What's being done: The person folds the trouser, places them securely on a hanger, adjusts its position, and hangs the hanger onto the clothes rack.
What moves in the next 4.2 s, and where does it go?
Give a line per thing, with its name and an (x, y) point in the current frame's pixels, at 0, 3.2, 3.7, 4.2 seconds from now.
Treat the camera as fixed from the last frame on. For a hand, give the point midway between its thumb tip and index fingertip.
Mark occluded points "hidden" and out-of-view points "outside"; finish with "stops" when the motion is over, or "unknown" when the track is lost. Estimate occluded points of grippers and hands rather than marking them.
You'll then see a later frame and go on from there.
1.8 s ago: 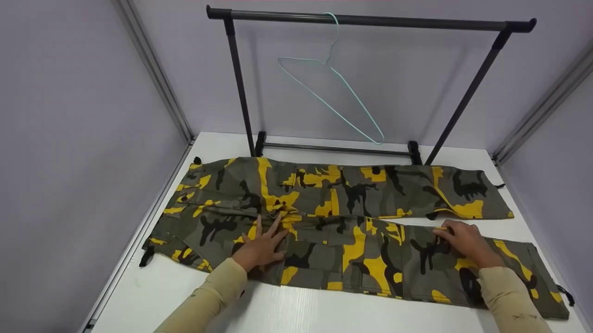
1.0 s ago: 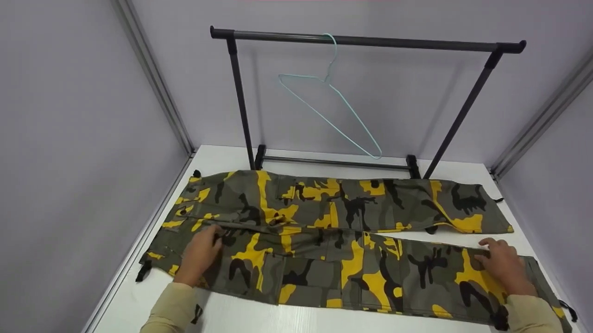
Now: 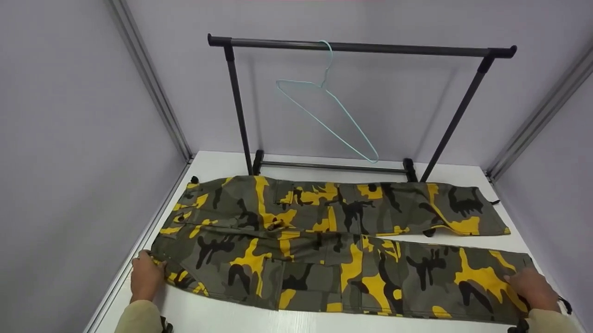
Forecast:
left hand: (153, 259) (145, 226) (128, 217) (145, 190)

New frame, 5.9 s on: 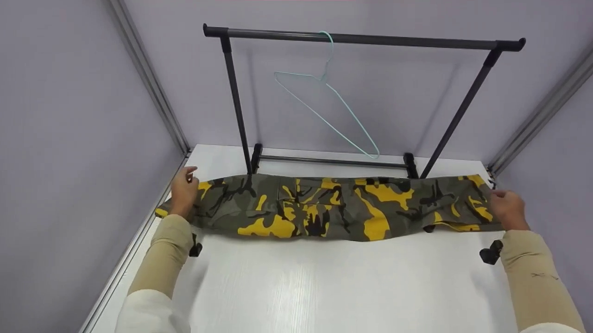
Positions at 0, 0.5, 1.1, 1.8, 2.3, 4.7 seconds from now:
yellow and green camouflage trousers: (334, 208) (333, 208) (333, 208) (331, 208) (336, 206) (348, 204)
left hand: (195, 174) (213, 228) unknown

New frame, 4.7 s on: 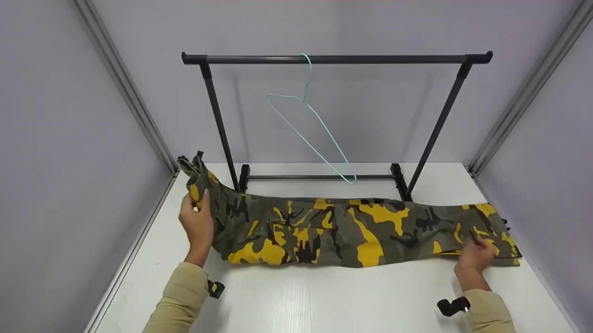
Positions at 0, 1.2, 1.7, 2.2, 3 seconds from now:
yellow and green camouflage trousers: (338, 231) (370, 230) (372, 231) (372, 230) hidden
left hand: (204, 190) (319, 236) (288, 244) (254, 239) unknown
right hand: (462, 234) (321, 224) (326, 229) (326, 212) unknown

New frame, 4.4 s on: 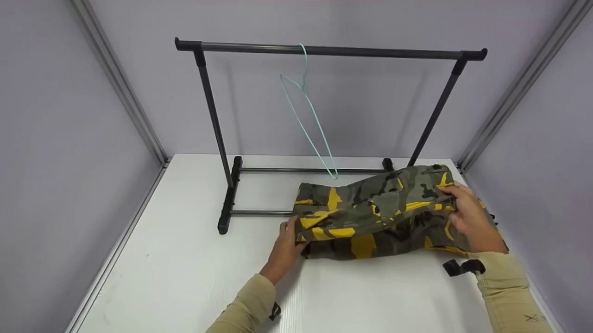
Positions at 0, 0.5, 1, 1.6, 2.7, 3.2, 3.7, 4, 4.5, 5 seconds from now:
yellow and green camouflage trousers: hidden (390, 220) (395, 226) (393, 222) (396, 229) (401, 232) (398, 235) stops

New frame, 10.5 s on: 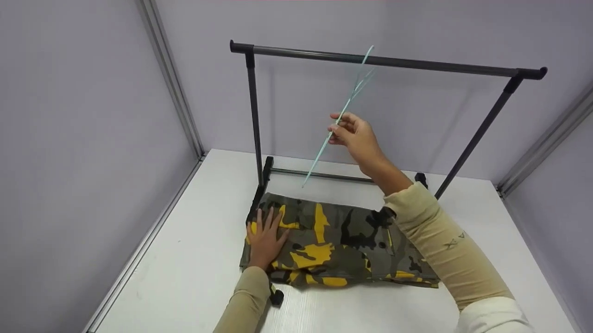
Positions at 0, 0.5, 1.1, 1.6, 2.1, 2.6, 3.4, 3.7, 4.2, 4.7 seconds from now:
light teal wire hanger: (341, 117) (370, 183) (372, 239) (363, 246) stops
right hand: (330, 122) (369, 199) (379, 254) (374, 262) (376, 266) (371, 270) (369, 245) stops

